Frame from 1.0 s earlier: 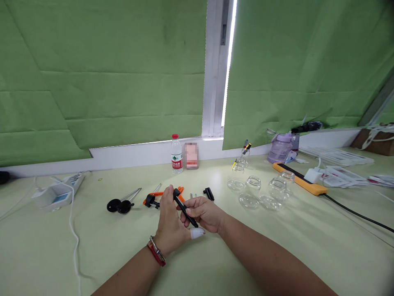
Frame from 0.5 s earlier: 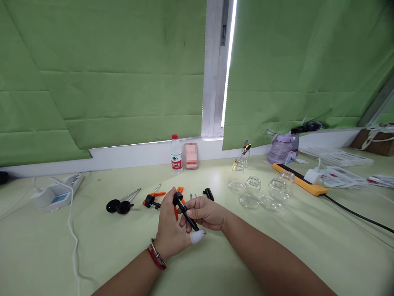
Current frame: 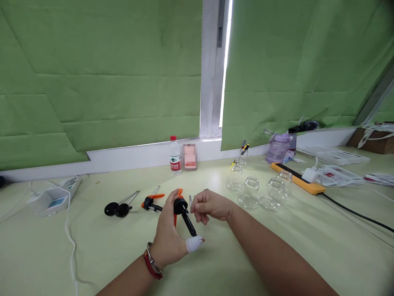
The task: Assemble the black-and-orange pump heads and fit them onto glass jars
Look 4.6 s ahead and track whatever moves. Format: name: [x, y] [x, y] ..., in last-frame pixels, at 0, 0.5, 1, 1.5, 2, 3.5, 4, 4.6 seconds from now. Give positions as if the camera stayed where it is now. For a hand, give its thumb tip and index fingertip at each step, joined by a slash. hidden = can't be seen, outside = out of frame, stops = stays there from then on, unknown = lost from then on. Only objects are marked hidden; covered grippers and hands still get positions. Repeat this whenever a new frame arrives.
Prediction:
black-and-orange pump head assembly: [182, 211] [187, 229] [187, 233] stops
left hand: [199, 236]/[178, 191] [190, 215]/[192, 208] [191, 215]/[195, 216] [190, 213]/[195, 216] [189, 212]/[195, 215] [190, 212]/[194, 221] stops
right hand: [194, 205]/[193, 211] [201, 199]/[198, 200] [199, 204]/[198, 205] [199, 204]/[197, 206] [200, 207]/[199, 209] [190, 226]/[188, 220] stops

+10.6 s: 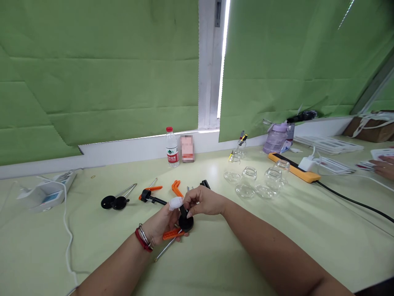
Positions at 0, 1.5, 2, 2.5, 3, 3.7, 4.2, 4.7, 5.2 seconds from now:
black-and-orange pump head assembly: [185, 223] [166, 191] [169, 191] [163, 194] [153, 197] [157, 201] stops
left hand: [184, 199]/[191, 213] [171, 194]/[166, 180] [174, 193]/[170, 186] [167, 194]/[164, 187] [155, 194]/[159, 185] [156, 194]/[158, 191] [153, 189]/[151, 187] [131, 193]/[124, 190] [132, 195]/[125, 192]
right hand: [188, 219]/[188, 211] [180, 207]/[181, 205] [187, 201]/[188, 203] [183, 206]/[182, 207] [191, 193]/[186, 193] [194, 192]/[190, 195] [194, 193]/[191, 197] [189, 199]/[183, 195] [186, 205]/[180, 201]

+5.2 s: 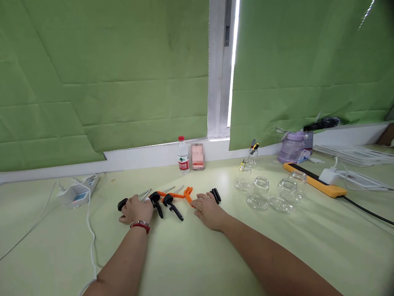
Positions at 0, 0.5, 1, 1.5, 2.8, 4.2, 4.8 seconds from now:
black pump cap with metal tube: [135, 201] [135, 199] [158, 192] [165, 193] [173, 194] [183, 204] [182, 203]
orange pump lever: [188, 195] [188, 195] [188, 195] [188, 195] [191, 197] [211, 190] [210, 191]
left hand: [147, 198]/[140, 195] [143, 199]/[139, 194] [162, 190]/[159, 185] [171, 191]/[167, 186] [178, 197]/[176, 187] [193, 207]/[190, 198] [192, 206]/[188, 196]
right hand: [196, 212]/[190, 207] [197, 211]/[193, 211] [196, 207]/[194, 211] [197, 205]/[191, 208] [194, 209]/[193, 208] [218, 197]/[218, 195] [217, 201]/[216, 198]

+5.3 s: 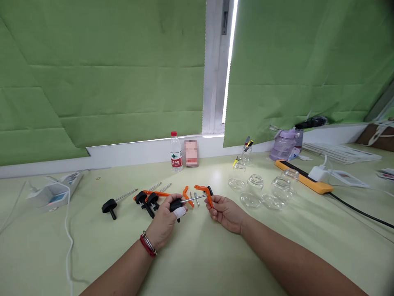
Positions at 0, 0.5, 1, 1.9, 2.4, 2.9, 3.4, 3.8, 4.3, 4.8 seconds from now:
black pump cap with metal tube: [175, 205] [174, 204] [180, 210] [187, 221] [186, 221] [178, 210] [178, 211] [185, 215] [194, 229] [200, 240]
orange pump lever: [206, 192] [201, 196] [198, 203] [197, 215] [195, 215] [185, 202] [185, 201] [192, 208] [204, 222] [209, 233]
small metal tube: [197, 199] [197, 199] [197, 199] [197, 199] [197, 199] [198, 206] [199, 214] [199, 218] [200, 225] [201, 224]
left hand: [186, 209]/[183, 197] [185, 206]/[182, 196] [192, 214]/[188, 203] [188, 208]/[192, 202] [184, 205]/[191, 200] [175, 196]/[181, 196] [175, 197]/[180, 198] [182, 201]/[189, 204] [194, 209]/[202, 219] [200, 216]/[209, 230]
right hand: [209, 204]/[207, 201] [208, 204]/[207, 202] [207, 209]/[203, 206] [206, 216]/[204, 213] [205, 216]/[204, 214] [204, 217]/[195, 211] [206, 232]/[201, 238] [199, 250]/[195, 258] [210, 213]/[206, 215] [209, 216]/[205, 218]

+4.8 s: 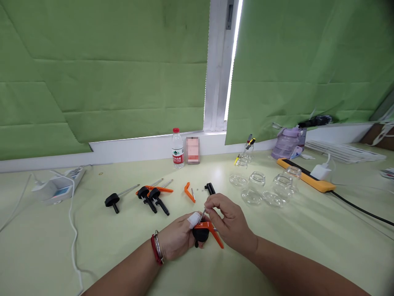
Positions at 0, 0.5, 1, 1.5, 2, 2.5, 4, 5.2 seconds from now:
black pump cap with metal tube: [201, 234] [200, 232] [195, 227] [196, 228] [199, 221] [188, 209] [180, 200] [181, 204]
orange pump lever: [210, 227] [200, 225] [192, 218] [192, 218] [191, 219] [192, 198] [185, 189] [186, 191]
small metal tube: [203, 217] hidden hidden hidden [198, 238] [193, 220] [187, 210] hidden
black pump spout: [209, 189] [209, 189] [209, 189] [209, 189] [209, 189] [209, 189] [207, 203] [204, 208]
left hand: [201, 211]/[210, 224] [201, 210]/[206, 225] [196, 206]/[200, 211] [195, 208]/[206, 219] [203, 221]/[209, 218] [194, 209]/[193, 206] [186, 199]/[184, 197] [192, 210]/[189, 200]
right hand: [210, 210]/[206, 212] [206, 219]/[198, 223] [197, 233]/[192, 227] [201, 228]/[191, 235] [203, 226]/[193, 217] [218, 190]/[212, 184] [206, 204]/[206, 205] [207, 213]/[199, 211]

